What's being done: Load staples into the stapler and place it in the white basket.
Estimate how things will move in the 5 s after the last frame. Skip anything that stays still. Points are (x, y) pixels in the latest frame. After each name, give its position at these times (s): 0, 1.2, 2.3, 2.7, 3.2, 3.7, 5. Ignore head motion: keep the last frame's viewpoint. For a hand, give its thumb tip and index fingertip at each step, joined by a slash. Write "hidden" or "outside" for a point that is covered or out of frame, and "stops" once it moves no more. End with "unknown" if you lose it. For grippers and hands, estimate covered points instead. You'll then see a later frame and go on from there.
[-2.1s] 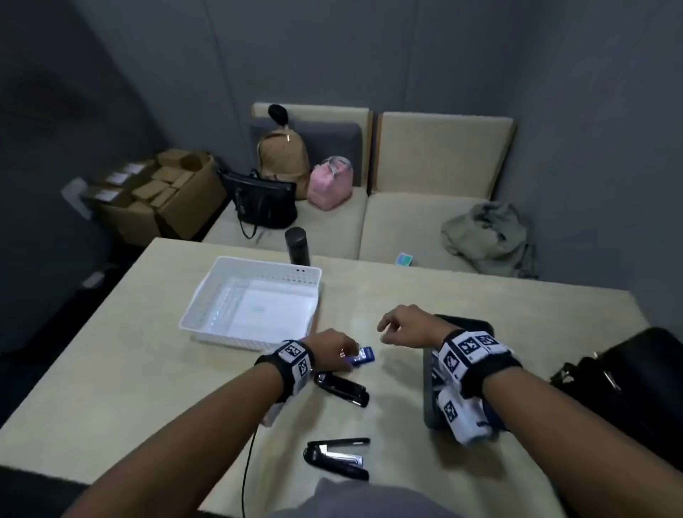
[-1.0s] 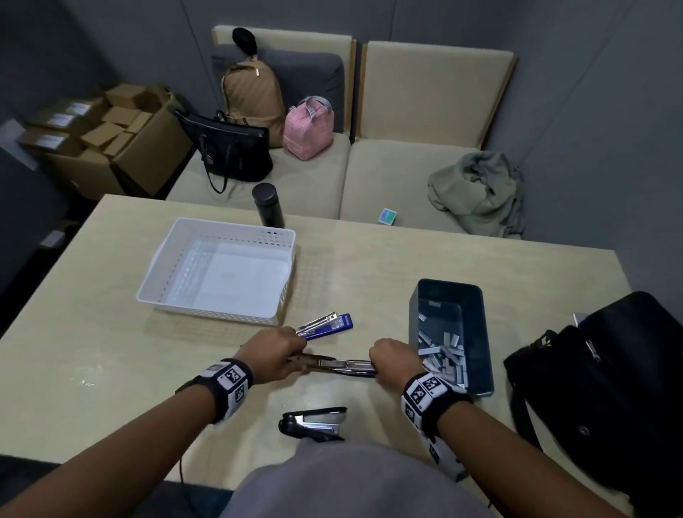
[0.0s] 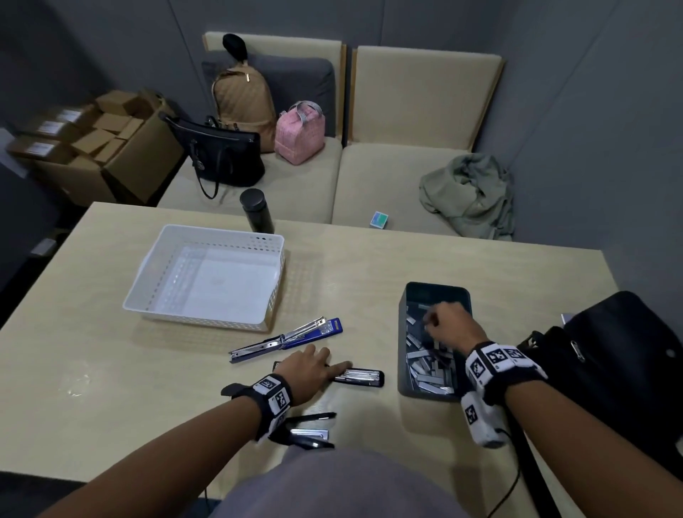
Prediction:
slim black stapler: (339, 375) (331, 380) (318, 384) (319, 384) (319, 383) (321, 382) (336, 378)
strip of staples: hidden (375, 329) (340, 378) (341, 380) (339, 379) (342, 378) hidden
left hand: (323, 371)/(352, 356) (314, 375)/(347, 361) (306, 380)/(340, 364) (307, 379)/(339, 365) (308, 378)/(339, 364) (308, 376)/(341, 361) (320, 370)/(336, 359)
right hand: (432, 323)/(425, 325) (378, 335)/(385, 326) (349, 380)/(350, 381) (347, 379)/(348, 381) (347, 376)/(348, 378) (351, 380)/(345, 379) (336, 398)/(341, 359)

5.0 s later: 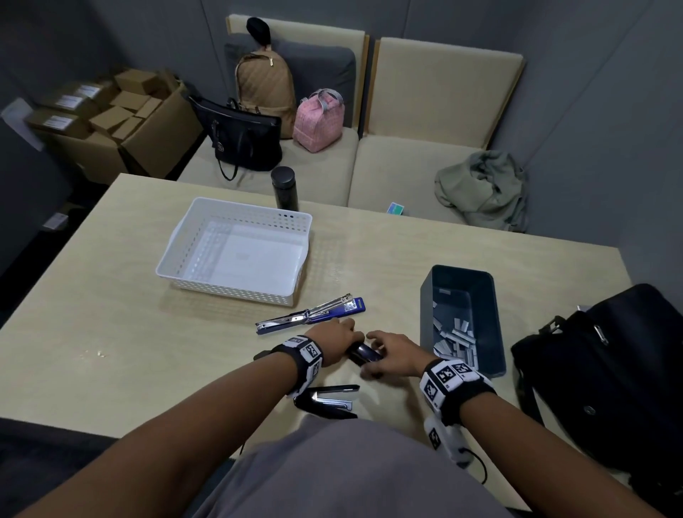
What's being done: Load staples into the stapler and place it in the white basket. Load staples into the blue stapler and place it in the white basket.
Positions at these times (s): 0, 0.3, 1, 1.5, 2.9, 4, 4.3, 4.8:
slim black stapler: (362, 352) (362, 324) (274, 246) (298, 251) stops
blue stapler: (311, 315) (311, 315) (311, 315) (305, 308) (355, 338) (349, 342) (348, 344) (343, 344)
left hand: (345, 345)/(359, 336) (348, 318)/(359, 289) (273, 231)/(270, 237) (296, 238)/(290, 246) (363, 339)/(348, 337) (360, 336)/(352, 343) (363, 337)/(344, 330) (355, 339)/(344, 331)
right hand: (363, 371)/(365, 335) (354, 327)/(353, 317) (315, 289)/(314, 274) (353, 293)/(344, 283) (456, 293)/(444, 293) (465, 312)/(457, 304) (441, 267)/(425, 262) (374, 341)/(376, 333)

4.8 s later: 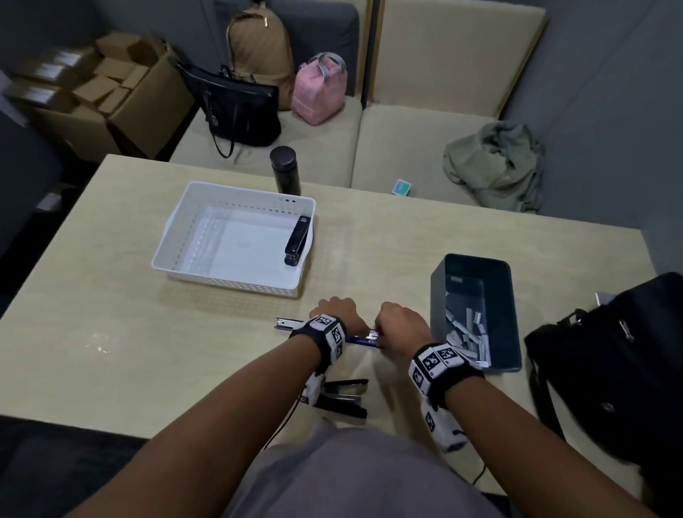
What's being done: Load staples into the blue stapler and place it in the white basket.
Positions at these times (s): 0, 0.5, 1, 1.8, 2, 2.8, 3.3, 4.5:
blue stapler: (350, 337) (344, 334) (343, 335) (334, 335) (334, 334) (334, 335) (339, 335) (362, 335)
strip of staples: (375, 333) (363, 332) (361, 333) (351, 330) (350, 329) (351, 331) (359, 332) hidden
left hand: (363, 332)/(351, 323) (341, 332)/(333, 325) (344, 333)/(338, 330) (338, 329)/(333, 327) (336, 327)/(333, 325) (337, 328)/(333, 323) (341, 331)/(333, 325) (359, 330)/(354, 319)
right hand: (383, 334)/(385, 326) (378, 335)/(384, 329) (380, 324)/(363, 311) (358, 336)/(357, 331) (357, 332)/(355, 328) (357, 335)/(357, 328) (374, 341)/(366, 320) (384, 344)/(374, 322)

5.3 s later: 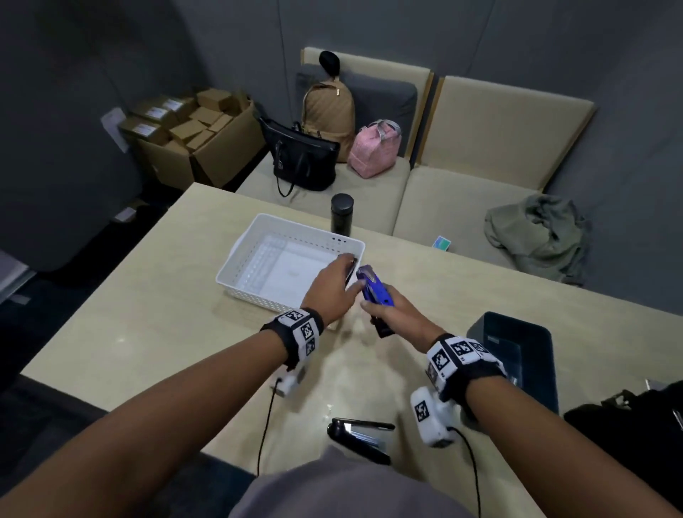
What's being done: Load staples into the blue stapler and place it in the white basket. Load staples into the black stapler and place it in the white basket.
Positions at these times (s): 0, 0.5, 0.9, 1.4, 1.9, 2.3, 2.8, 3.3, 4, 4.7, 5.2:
blue stapler: (376, 299) (310, 268) (331, 279) (341, 275) (336, 279) stops
rounded black stapler: (360, 438) (360, 438) (360, 438) (360, 438) (360, 438) (373, 433) (403, 408) (405, 405) (396, 388) (384, 388) (387, 390)
left hand: (364, 279)/(359, 266) (320, 248)/(316, 258) (336, 261)/(334, 271) (344, 268)/(340, 275) (385, 321)/(390, 319) (350, 443)/(394, 417) (389, 405)/(396, 393) (395, 416)/(394, 392) (393, 382)/(383, 371) (393, 378)/(375, 364) (419, 389)/(381, 368)
right hand: (362, 305)/(368, 295) (349, 303)/(355, 274) (385, 329)/(387, 309) (386, 348)/(383, 329) (398, 380)/(391, 363) (429, 384)/(419, 374) (425, 395)/(417, 391) (426, 398)/(426, 395) (415, 394)/(413, 388) (416, 398)/(418, 383) (511, 348)/(503, 343)

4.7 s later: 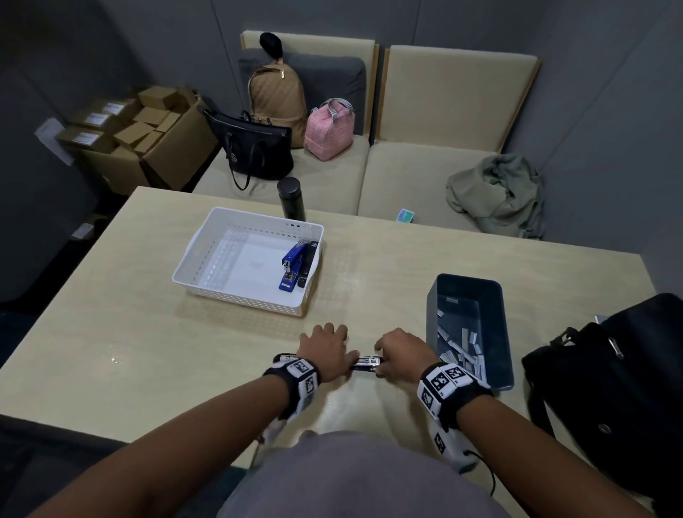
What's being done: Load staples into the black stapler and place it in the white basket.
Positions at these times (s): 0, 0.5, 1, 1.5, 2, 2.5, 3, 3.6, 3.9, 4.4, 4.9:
rounded black stapler: (350, 363) (354, 364) (362, 363) (363, 368) (365, 368) (364, 367) (364, 367) (352, 374) (344, 374) (338, 377) (334, 378)
strip of staples: hidden hidden hidden hidden hidden hidden (460, 302) (384, 359) (373, 373) (365, 378) (360, 378)
left hand: (357, 352)/(340, 341) (382, 359)/(347, 345) (385, 359)/(349, 360) (383, 364)/(351, 362) (385, 365)/(352, 362) (387, 366)/(352, 363) (395, 365)/(351, 366) (384, 370)/(339, 362) (377, 368)/(342, 367) (354, 376)/(335, 368) (347, 378)/(327, 367)
right hand: (380, 367)/(382, 353) (464, 306)/(456, 303) (458, 337)/(453, 336) (445, 340)/(446, 337) (447, 328)/(455, 330) (466, 348)/(466, 343) (464, 304)/(468, 312) (385, 359)/(383, 357) (387, 379)/(378, 368) (391, 391)/(378, 380) (384, 389)/(380, 383)

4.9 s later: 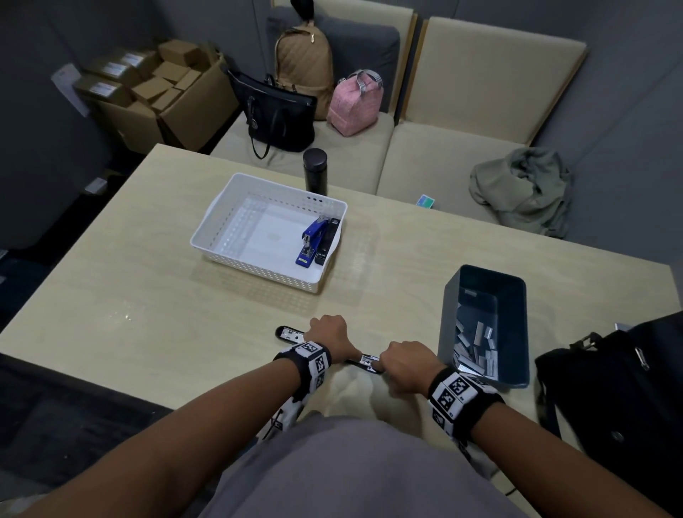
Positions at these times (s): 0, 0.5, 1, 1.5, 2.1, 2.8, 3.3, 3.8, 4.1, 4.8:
rounded black stapler: (346, 357) (343, 356) (346, 350) (343, 348) (339, 349) (343, 349) (338, 344) (356, 336) (381, 347) (358, 283)
strip of staples: (372, 360) (368, 360) (375, 343) (364, 342) (357, 347) (362, 350) hidden hidden hidden hidden
left hand: (359, 358)/(339, 346) (347, 358)/(332, 352) (357, 350)/(341, 340) (351, 345)/(341, 336) (348, 344)/(341, 336) (350, 347)/(340, 338) (321, 358)/(321, 334) (334, 329)/(330, 316) (376, 351)/(381, 331) (352, 283)/(344, 243)
right hand: (395, 373)/(391, 367) (391, 377)/(375, 369) (381, 340)/(378, 340) (373, 350)/(368, 344) (368, 356)/(362, 354) (375, 359)/(371, 358) (381, 361)/(377, 338) (398, 358)/(391, 336) (408, 359)/(387, 322) (366, 274)/(354, 288)

